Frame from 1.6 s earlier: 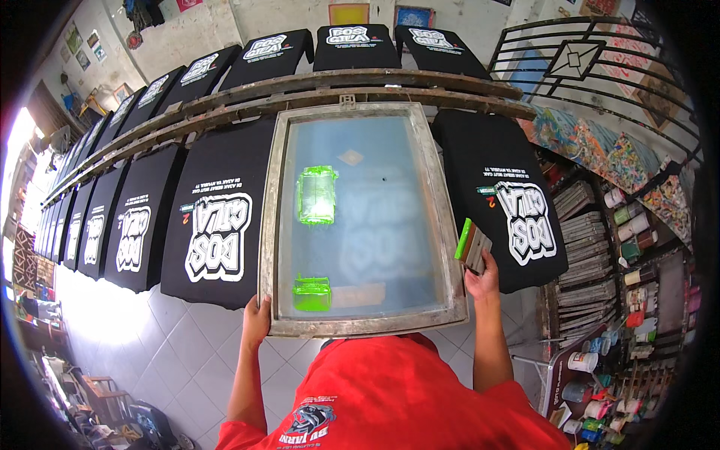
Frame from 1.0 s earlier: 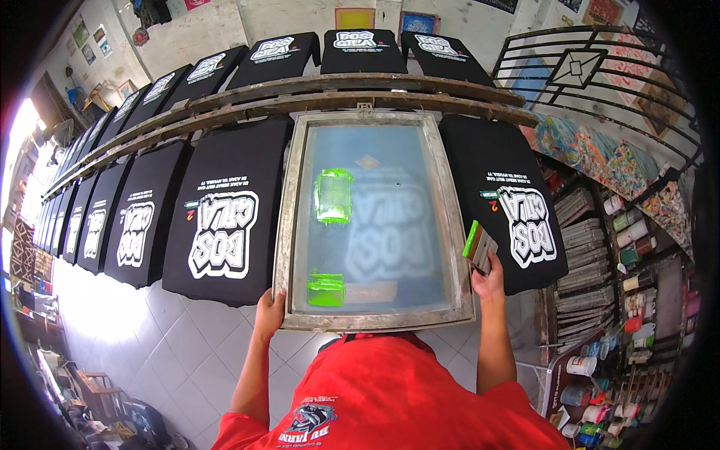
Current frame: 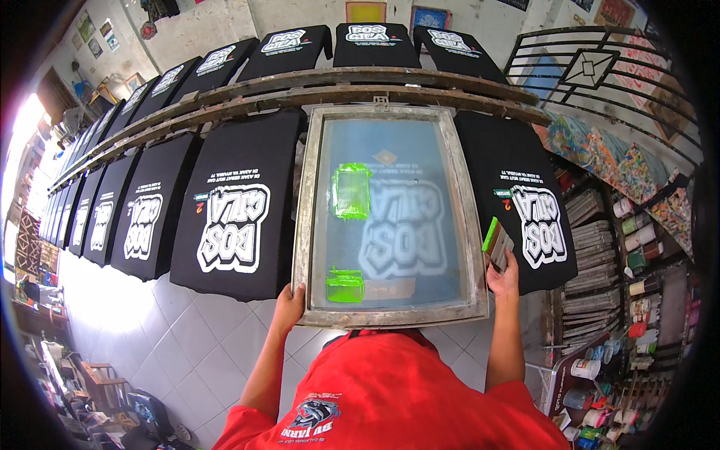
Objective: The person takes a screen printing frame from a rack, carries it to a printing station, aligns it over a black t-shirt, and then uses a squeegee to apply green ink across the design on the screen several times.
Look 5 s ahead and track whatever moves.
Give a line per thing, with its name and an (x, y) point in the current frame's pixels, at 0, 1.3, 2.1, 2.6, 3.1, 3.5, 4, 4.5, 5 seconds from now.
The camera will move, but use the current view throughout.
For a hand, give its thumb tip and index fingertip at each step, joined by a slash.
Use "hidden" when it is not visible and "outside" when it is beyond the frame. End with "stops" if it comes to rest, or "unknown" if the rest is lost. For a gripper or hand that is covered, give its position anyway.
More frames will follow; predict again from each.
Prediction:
small squeegee with green-inked blade: (498, 243) (360, 168) (352, 168) (352, 204) (353, 209) (354, 170) (365, 195) (470, 244) (483, 260)
right hand: (507, 249)/(499, 241) (364, 173)/(369, 159) (359, 176)/(361, 167) (362, 208)/(364, 197) (360, 213)/(363, 202) (358, 176)/(361, 166) (371, 199)/(377, 191) (483, 245)/(476, 240) (496, 260)/(488, 256)

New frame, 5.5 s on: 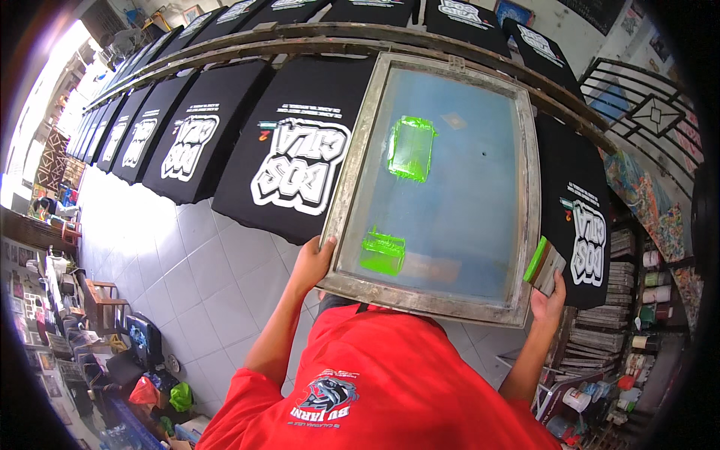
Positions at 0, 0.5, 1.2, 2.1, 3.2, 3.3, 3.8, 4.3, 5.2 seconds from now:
wooden screen printing frame: (436, 183) (291, 153) (287, 149) (292, 150) (297, 148) (295, 146) stops
small squeegee with green-inked blade: (544, 265) (378, 228) (372, 218) (386, 220) (279, 106) (273, 99) (274, 115) (274, 105) (273, 123)
left hand: (331, 238)/(331, 243) (199, 202)/(204, 208) (210, 192)/(217, 198) (217, 193)/(222, 199) (223, 195)/(229, 198) stops
right hand: (556, 272)/(550, 260) (396, 231)/(392, 222) (384, 222)/(380, 212) (396, 223)/(395, 212) (278, 107)/(290, 100) (273, 102)/(285, 91) (277, 123)/(280, 114) (277, 115)/(280, 106) (276, 132)/(280, 123)

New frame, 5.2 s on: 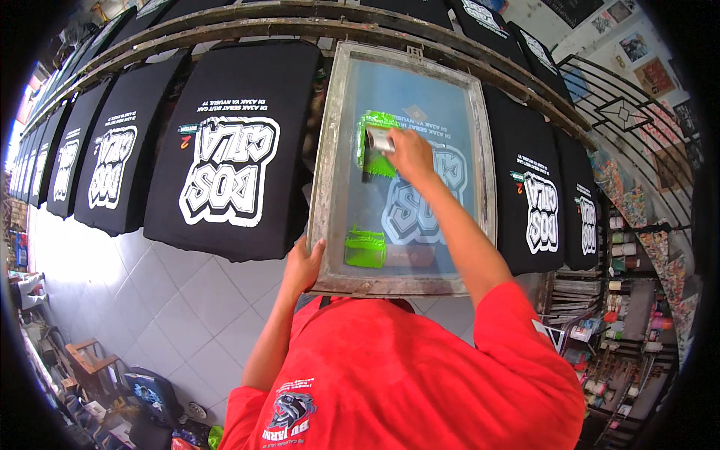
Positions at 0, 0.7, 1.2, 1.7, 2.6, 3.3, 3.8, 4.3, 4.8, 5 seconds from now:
wooden screen printing frame: (407, 168) (405, 169) (405, 172) (410, 173) (284, 154) (211, 158) (211, 154) (212, 154) (215, 156) (218, 156)
small squeegee with green-inked blade: (380, 139) (379, 138) (436, 152) (498, 202) (399, 213) (312, 197) (317, 192) (319, 190) (327, 191) (337, 193)
left hand: (320, 241)/(314, 238) (320, 243)/(315, 238) (321, 238)/(316, 238) (309, 239)/(306, 240) (167, 224)/(170, 222) (135, 221)/(143, 223) (142, 220)/(148, 225) (141, 219)/(149, 223) (148, 217)/(155, 220) (152, 218)/(158, 219)
right hand: (387, 152)/(394, 142) (386, 145)/(390, 136) (451, 156)/(447, 154) (512, 209)/(504, 202) (420, 223)/(414, 212) (328, 201)/(324, 191) (330, 195)/(326, 187) (332, 195)/(328, 186) (341, 197)/(336, 187) (350, 202)/(344, 191)

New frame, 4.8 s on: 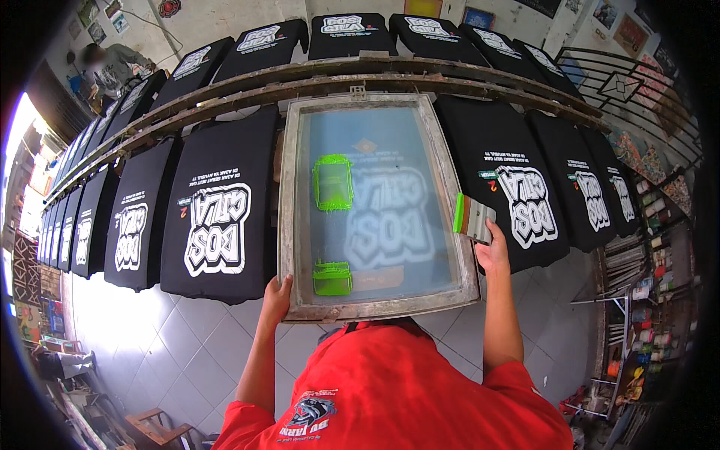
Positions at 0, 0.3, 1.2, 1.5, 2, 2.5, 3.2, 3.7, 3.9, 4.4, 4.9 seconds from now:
small squeegee with green-inked blade: (474, 218) (480, 218) (493, 222) (465, 195) (329, 152) (333, 207) (334, 203) (330, 184) (334, 195) (330, 181) (360, 176)
left hand: (289, 275)/(291, 277) (290, 275)/(290, 277) (288, 288)/(287, 292) (299, 289)/(295, 290) stops
right hand: (489, 220)/(478, 214) (494, 222)/(483, 216) (508, 224)/(493, 211) (481, 198)/(468, 188) (334, 156)/(340, 146) (344, 213)/(343, 204) (345, 207)/(344, 199) (340, 194)/(342, 185) (348, 201)/(347, 193) (344, 183)/(342, 176) (364, 176)/(367, 171)

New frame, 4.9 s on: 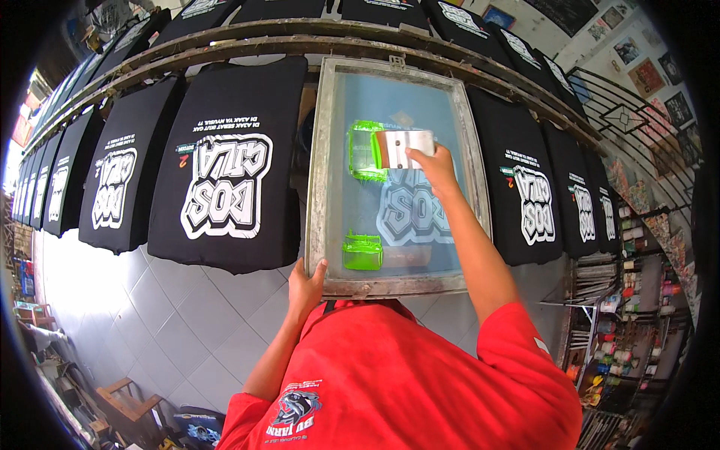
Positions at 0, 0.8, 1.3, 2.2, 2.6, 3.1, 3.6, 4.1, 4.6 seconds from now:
wooden screen printing frame: (396, 174) (400, 177) (359, 171) (208, 174) (212, 174) (214, 174) (215, 172) (222, 173) (207, 171)
small squeegee with green-inked blade: (403, 148) (488, 221) (485, 230) (321, 200) (325, 199) (322, 199) (325, 215) (314, 207) (179, 128)
left hand: (323, 261)/(315, 262) (310, 247)/(308, 252) (256, 251)/(255, 257) (144, 232)/(148, 244) (147, 232)/(152, 242) (152, 231)/(158, 236) (149, 240)/(154, 243) (153, 243)/(158, 244) (154, 244)/(159, 245)
right hand: (409, 150)/(409, 145) (500, 224)/(492, 217) (499, 237)/(490, 224) (332, 208)/(326, 196) (337, 207)/(330, 198) (333, 206)/(330, 194) (338, 221)/(330, 206) (324, 217)/(324, 198) (180, 135)/(189, 119)

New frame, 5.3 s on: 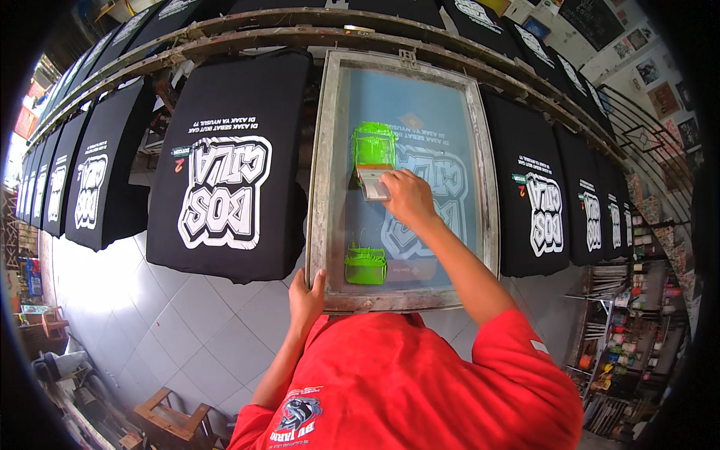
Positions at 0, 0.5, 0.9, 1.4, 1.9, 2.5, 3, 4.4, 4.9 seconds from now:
wooden screen printing frame: (405, 178) (406, 181) (406, 180) (404, 179) (404, 181) (406, 184) (411, 187) (193, 187) (200, 182)
small squeegee with green-inked blade: (376, 181) (375, 150) (382, 136) (381, 160) (376, 163) (468, 196) (494, 237) (299, 230) (314, 225)
left hand: (321, 271)/(314, 272) (322, 270)/(314, 273) (321, 268)/(314, 273) (322, 270)/(314, 274) (320, 269)/(313, 272) (320, 265)/(315, 266) (314, 263)/(311, 265) (132, 253)/(140, 254) (139, 247)/(146, 253)
right hand: (385, 194)/(386, 183) (387, 157)/(389, 150) (391, 151)/(396, 137) (391, 173)/(396, 162) (388, 168)/(389, 162) (485, 202)/(479, 199) (509, 239)/(500, 232) (312, 237)/(308, 224) (326, 232)/(327, 219)

